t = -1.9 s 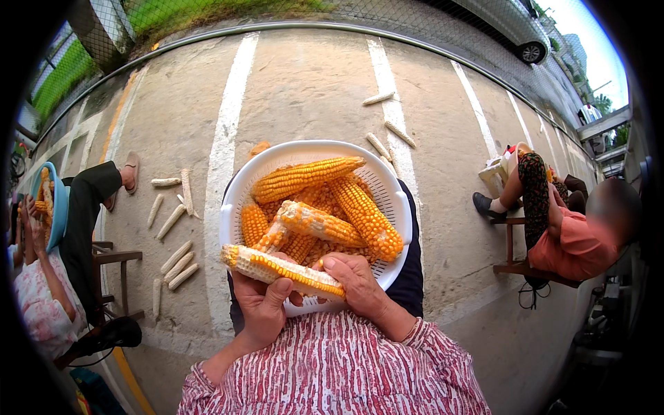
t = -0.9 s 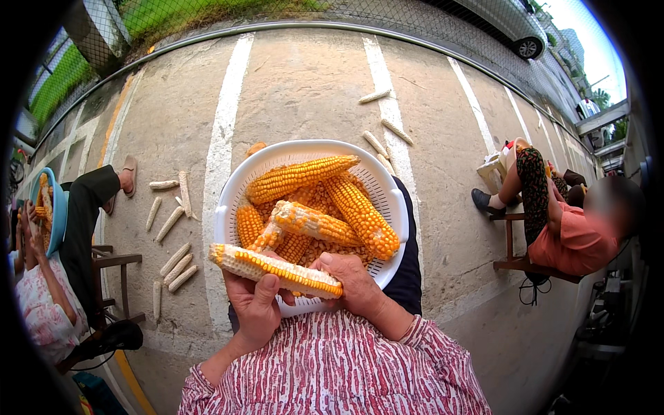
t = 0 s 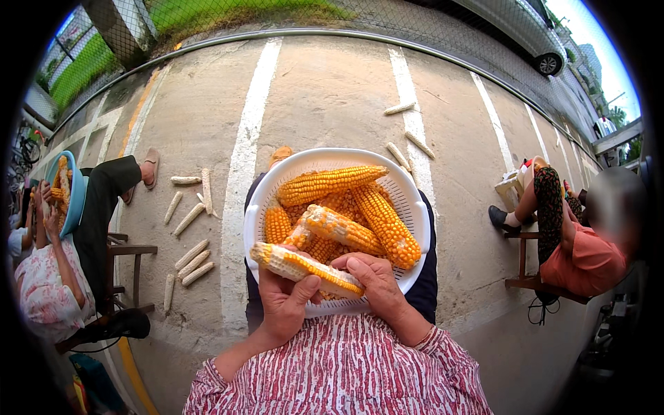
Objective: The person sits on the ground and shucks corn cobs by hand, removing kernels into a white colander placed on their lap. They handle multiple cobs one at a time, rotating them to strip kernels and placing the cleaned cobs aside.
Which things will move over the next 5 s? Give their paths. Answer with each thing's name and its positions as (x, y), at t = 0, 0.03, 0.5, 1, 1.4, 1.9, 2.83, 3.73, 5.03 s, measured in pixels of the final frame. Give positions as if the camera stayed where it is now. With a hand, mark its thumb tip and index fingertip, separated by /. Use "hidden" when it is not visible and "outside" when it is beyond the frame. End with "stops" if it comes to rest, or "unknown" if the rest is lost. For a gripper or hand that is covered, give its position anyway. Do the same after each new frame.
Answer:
mostly shelled corn cob: (307, 270) (309, 272) (305, 273) (316, 277) (326, 291) (312, 277) (319, 292) (292, 266) (335, 245)
left hand: (313, 276)/(291, 248) (317, 279)/(296, 251) (327, 288)/(325, 274) (336, 290)/(331, 273) (344, 303)/(337, 286) (325, 289)/(314, 267) (334, 299)/(329, 282) (282, 270)/(279, 253) (308, 294)/(302, 262)
right hand: (351, 261)/(334, 266) (348, 262)/(333, 265) (310, 271)/(303, 262) (324, 252)/(307, 266) (321, 244)/(315, 269) (330, 245)/(319, 265) (326, 246)/(319, 272) (338, 261)/(329, 271) (345, 255)/(329, 251)

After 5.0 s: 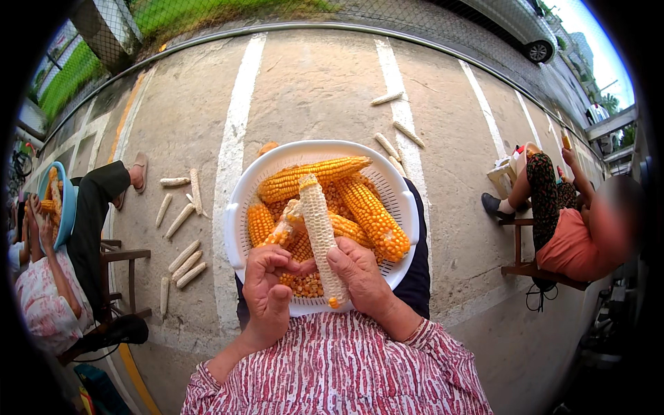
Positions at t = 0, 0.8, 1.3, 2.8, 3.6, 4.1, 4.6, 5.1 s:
mostly shelled corn cob: (322, 240) (321, 229) (328, 229) (310, 222) (309, 222) (311, 224) (325, 227) (458, 212)
left hand: (292, 292)/(287, 259) (335, 295)/(321, 289) (314, 278)/(315, 274) (318, 280)/(317, 254) (299, 266)/(316, 250) (310, 273)/(315, 249) (323, 282)/(312, 248) (307, 281)/(300, 257)
right hand: (331, 250)/(316, 247) (341, 242)/(325, 242) (354, 232)/(333, 240) (349, 234)/(327, 227) (343, 246)/(331, 242) (329, 255)/(317, 245) (325, 265)/(317, 245) (436, 224)/(430, 232)

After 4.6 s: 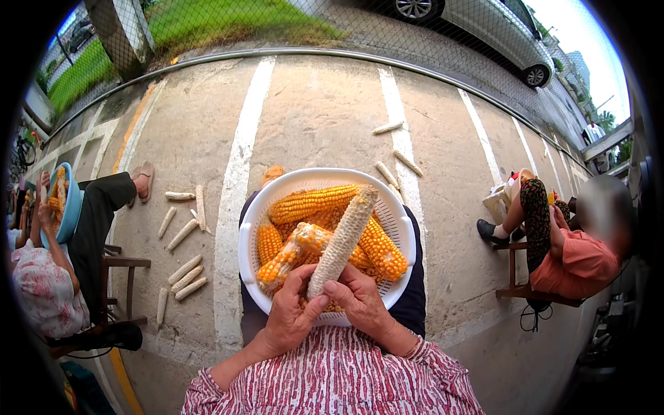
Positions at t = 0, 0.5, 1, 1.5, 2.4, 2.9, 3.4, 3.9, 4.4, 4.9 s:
mostly shelled corn cob: (342, 243) (453, 235) (403, 250) (398, 200) stops
long corn cob with pale patches: (285, 256) (285, 256) (285, 256) (285, 256) (285, 256) (267, 255) (251, 256) (331, 256) (310, 266) (306, 278)
left hand: (328, 297)/(318, 266) (311, 297)/(306, 275) (293, 297)/(289, 278) (293, 298)/(290, 280) (324, 315)/(320, 313) (331, 322)/(331, 312) (335, 320)/(340, 300) (333, 302)/(325, 283) (316, 284)/(314, 261) (303, 296)/(302, 260)
right hand: (330, 282)/(323, 264) (431, 248)/(426, 256) (387, 262)/(385, 271) (375, 265)/(375, 262) (403, 238)/(400, 222) (295, 284)/(272, 263) (262, 288)/(241, 251) (403, 257)/(392, 234) (357, 309)/(352, 273) (358, 331)/(354, 276)

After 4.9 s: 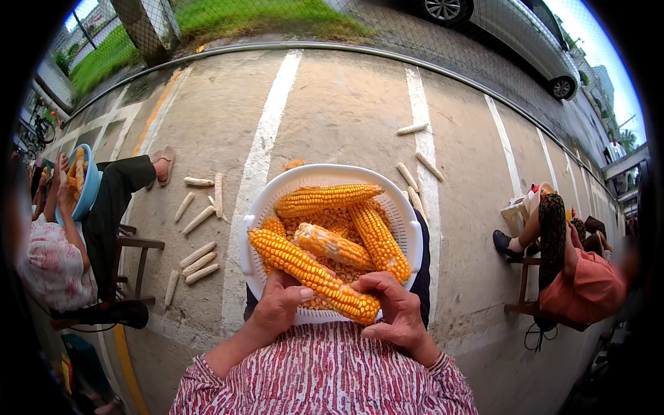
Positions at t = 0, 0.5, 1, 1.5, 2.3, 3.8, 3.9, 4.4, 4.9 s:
long corn cob with pale patches: (314, 276) (312, 284) (311, 290) (310, 298) (297, 298) stops
corn cob with pale patchy end: (335, 246) (335, 246) (335, 246) (335, 246) (335, 246) (279, 233) (283, 238) (308, 236) (308, 236)
left hand: (309, 294)/(312, 257) (302, 309)/(314, 268) (304, 317)/(318, 274) (308, 321)/(321, 286) (300, 321)/(306, 289) stops
right hand: (359, 333)/(362, 279) (350, 345)/(343, 289) (333, 328)/(343, 305) (330, 312)/(341, 311) (383, 282)/(385, 297) (295, 240)/(275, 214) (302, 243)/(282, 212) (372, 259)/(390, 224) (370, 258)/(387, 222)

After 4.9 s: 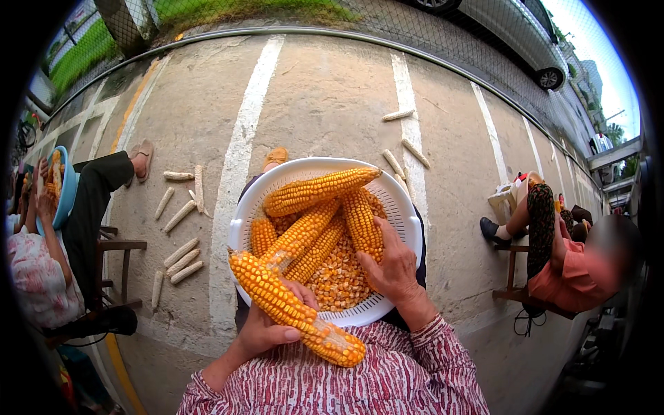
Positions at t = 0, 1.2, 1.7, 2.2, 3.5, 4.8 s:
long corn cob with pale patches: (293, 307) (296, 303) (342, 268) (346, 266) (348, 275) (350, 278)
left hand: (299, 335)/(299, 295) (298, 325)/(299, 285) (348, 292)/(354, 253) (344, 293)/(350, 248) (343, 298)/(355, 264) (350, 303)/(365, 270)
right hand: (363, 254)/(381, 216) (412, 212)/(406, 219) (412, 217)/(407, 217) (403, 262)/(418, 228) (374, 285)/(377, 290) (388, 252)/(380, 265)

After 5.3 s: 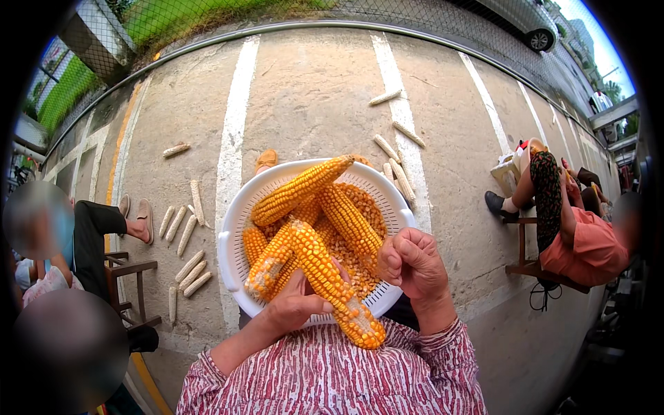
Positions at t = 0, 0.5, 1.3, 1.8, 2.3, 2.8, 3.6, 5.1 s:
left hand: (329, 310)/(343, 271) (322, 306)/(326, 268) (319, 301)/(323, 262) (327, 299)/(332, 255) (330, 303)/(335, 245) (331, 308)/(348, 262) (340, 302)/(338, 243) (328, 307)/(337, 241)
right hand: (406, 242)/(402, 256) (482, 209)/(480, 214) (490, 237)/(499, 232) (473, 227)/(489, 211) (346, 296)/(355, 240) (324, 250)/(340, 259) (470, 217)/(474, 221) (362, 295)/(363, 294)

